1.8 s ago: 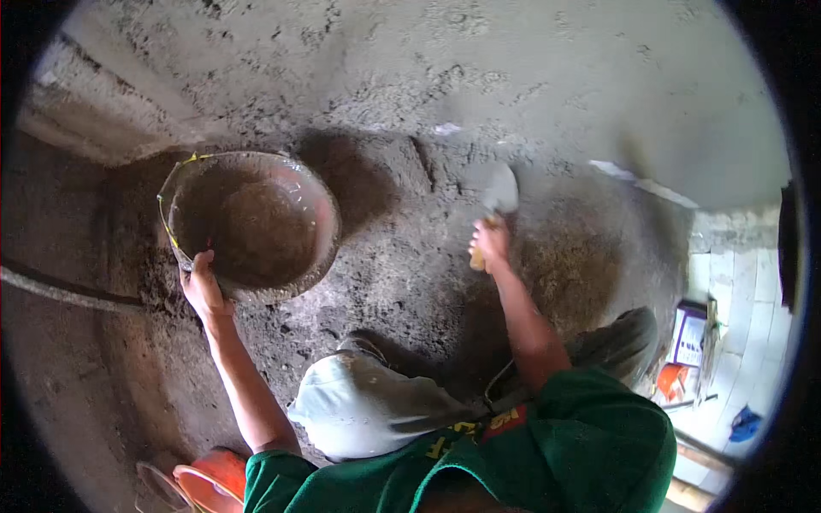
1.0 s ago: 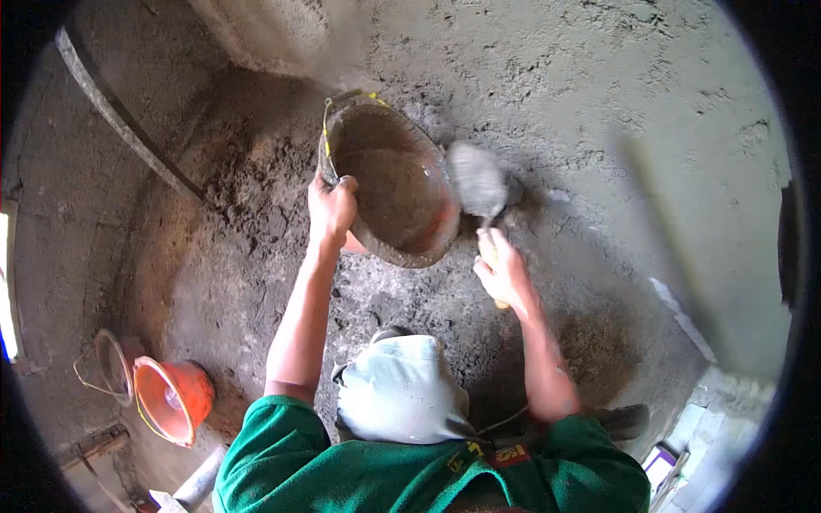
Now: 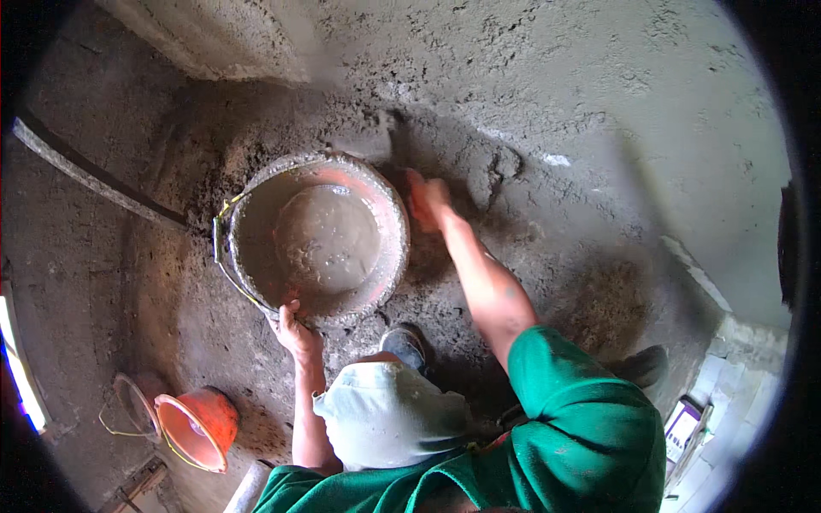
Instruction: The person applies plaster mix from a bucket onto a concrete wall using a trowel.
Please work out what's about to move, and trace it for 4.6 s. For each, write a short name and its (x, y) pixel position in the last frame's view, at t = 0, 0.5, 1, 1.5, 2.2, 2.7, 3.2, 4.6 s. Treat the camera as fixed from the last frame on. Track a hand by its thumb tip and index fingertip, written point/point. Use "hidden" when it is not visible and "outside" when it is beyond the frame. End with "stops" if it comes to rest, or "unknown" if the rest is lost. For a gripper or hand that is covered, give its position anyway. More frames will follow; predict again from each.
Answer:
mortar-coated bucket: (318, 239) (315, 209) (323, 213) (312, 234) (272, 301) (272, 305) (269, 302) (261, 297)
wooden-handled trowel: (403, 160) (497, 236) (488, 163) (322, 249) (259, 161) (363, 133) (293, 174) (480, 165)
left hand: (290, 305)/(281, 293) (270, 253)/(263, 243) (281, 256)/(275, 251) (291, 298)/(279, 288) (251, 366)/(240, 361) (250, 368)/(241, 361) (248, 366)/(250, 368) (243, 355)/(241, 359)
right hand: (408, 173)/(411, 201) (504, 244)/(520, 238) (507, 182)/(526, 184) (345, 248)/(372, 263) (265, 163)/(274, 177) (366, 137)/(372, 155) (304, 176)/(310, 196) (479, 182)/(495, 183)

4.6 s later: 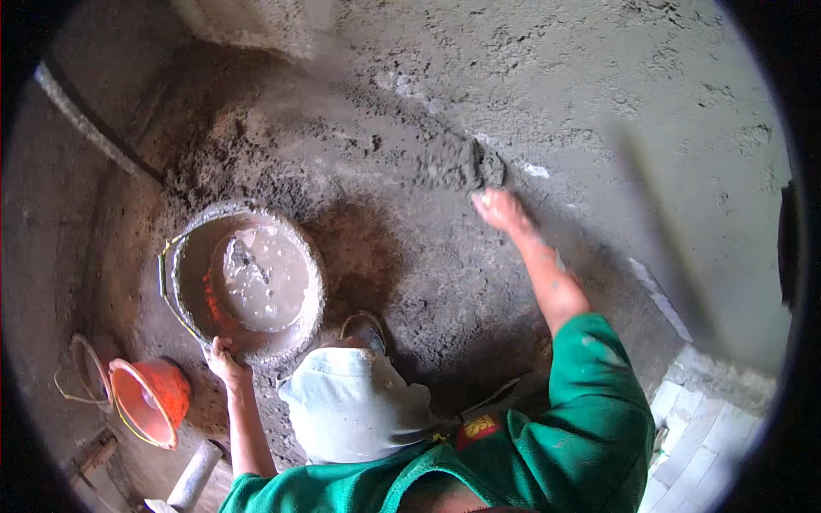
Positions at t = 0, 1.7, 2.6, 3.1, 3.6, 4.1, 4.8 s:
mortar-coated bucket: (246, 282) (249, 273) (245, 290) (237, 323) stops
wooden-handled trowel: (475, 182) (491, 213) (361, 167) (510, 260) (539, 241) (443, 267) (292, 320)
left hand: (221, 338)/(220, 341) (208, 324)/(208, 320) (209, 326)/(212, 319) (200, 360)/(203, 351) (238, 460)/(223, 449) outside (233, 346)/(233, 337)
right hand: (471, 199)/(487, 202) (497, 230)/(513, 236) (377, 184)/(381, 201) (518, 276)/(515, 294) (539, 251)/(546, 255) (475, 282)/(487, 281) (330, 352)/(344, 336)

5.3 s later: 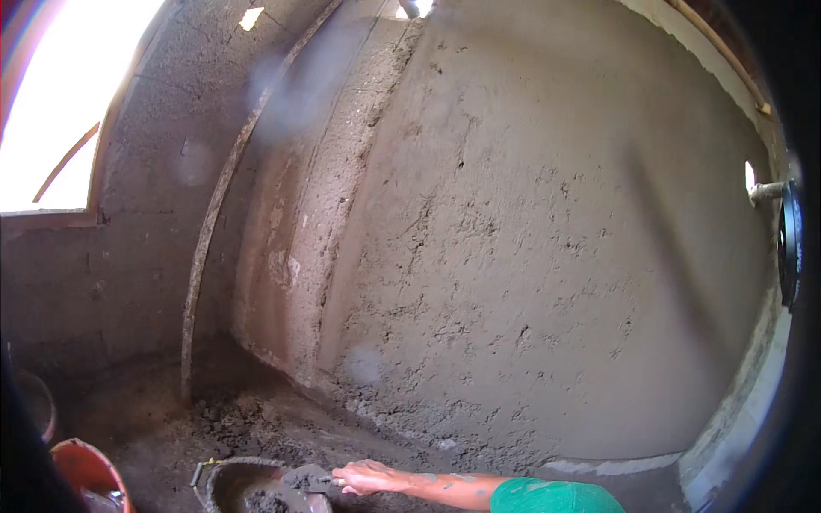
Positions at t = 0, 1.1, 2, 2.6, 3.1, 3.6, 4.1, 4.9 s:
mortar-coated bucket: (257, 489) (263, 505) (277, 499) (269, 500) (268, 502) (276, 498) stops
wooden-handled trowel: (318, 480) (288, 509) (283, 489) (322, 505) (289, 476) (280, 486) (278, 506) (291, 483)
left hand: outside (227, 500)/(226, 495) (242, 488)/(244, 486) (240, 490)/(239, 489) (238, 489)/(238, 489) (238, 488)/(242, 489) (234, 489)/(238, 489) (238, 484)/(240, 484)
right hand: (341, 491)/(343, 479) outside (293, 490)/(292, 488) (325, 502)/(326, 500) (311, 477)/(313, 475) (313, 483)/(300, 479) (312, 502)/(302, 498) (316, 485)/(316, 486)

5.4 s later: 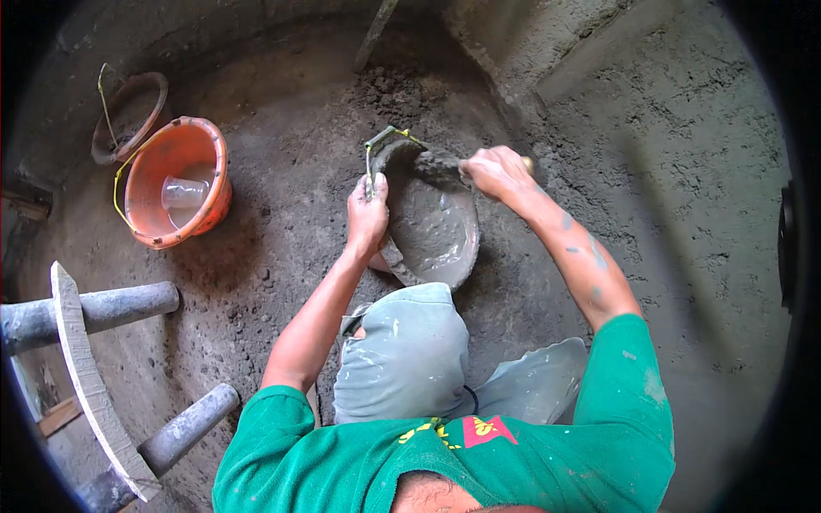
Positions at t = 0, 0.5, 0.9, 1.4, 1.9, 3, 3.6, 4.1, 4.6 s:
wooden-handled trowel: (452, 167) (458, 180) (430, 242) (440, 256) (442, 206) (466, 227) (534, 169) (473, 225) (538, 174)
left hand: (383, 175)/(383, 176) (384, 180)/(386, 183) (390, 182)/(388, 184) (384, 189)/(381, 183) (376, 188)/(379, 193) (401, 189)/(398, 188) (366, 193)/(370, 192) (395, 189)/(396, 189) (382, 187)/(387, 190)
right hand: (476, 182)/(470, 181) (490, 189)/(476, 190) (455, 249)/(447, 246) (451, 262)/(450, 258) (470, 217)/(473, 218) (493, 241)/(487, 238) (567, 184)/(562, 184) (498, 243)/(494, 237) (578, 200)/(571, 198)

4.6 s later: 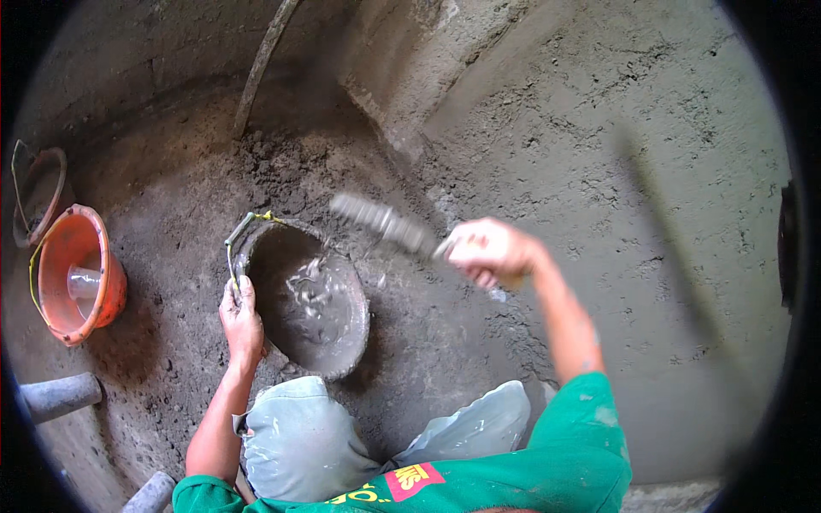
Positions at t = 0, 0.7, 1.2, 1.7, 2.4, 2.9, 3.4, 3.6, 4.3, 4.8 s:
wooden-handled trowel: (410, 236) (346, 319) (535, 194) (343, 329) (589, 140) (327, 335) (575, 214) (462, 214) (496, 242) (367, 253)
left hand: (244, 278)/(253, 277) (261, 276)/(267, 280) (264, 276)/(269, 276) (275, 275)/(278, 273) (270, 275)/(271, 268) (267, 275)/(272, 279) (260, 276)/(265, 273) (269, 275)/(274, 274) (259, 276)/(266, 274) (274, 274)/(274, 267)
right hand: (461, 258)/(454, 255) (362, 335)/(362, 333) (531, 199)/(532, 207) (357, 340)/(357, 332) (591, 155)/(592, 160) (359, 350)/(356, 334) (566, 220)/(567, 224) (497, 247)/(495, 236) (539, 264)/(533, 262) (412, 275)/(402, 264)

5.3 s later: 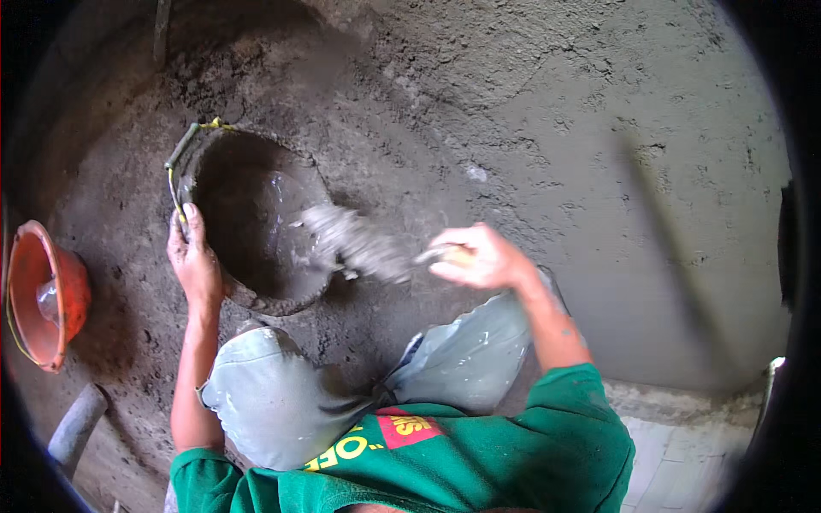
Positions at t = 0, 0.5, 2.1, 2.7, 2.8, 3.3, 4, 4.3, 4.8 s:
mortar-coated bucket: (255, 221) (261, 223) (266, 218) (272, 220) (265, 223) (229, 228) (246, 230) (293, 307) hidden
wooden-handled trowel: (378, 250) (427, 109) (331, 258) (439, 138) (337, 192) (326, 243) (646, 214) (562, 248) outside
left hand: (190, 207)/(202, 202) (209, 204)/(214, 201) (198, 201)/(206, 195) (218, 197)/(223, 194) (224, 196)/(229, 193) (151, 236)/(156, 226) (206, 269)/(202, 269) (214, 378)/(197, 360) unknown
right hand: (442, 267)/(439, 255) (473, 147)/(475, 135) (398, 281)/(389, 262) (500, 161)/(504, 158) (368, 201)/(365, 193) (397, 265)/(391, 245) (673, 249)/(673, 242) (615, 277)/(600, 265) (653, 492)/(643, 484)

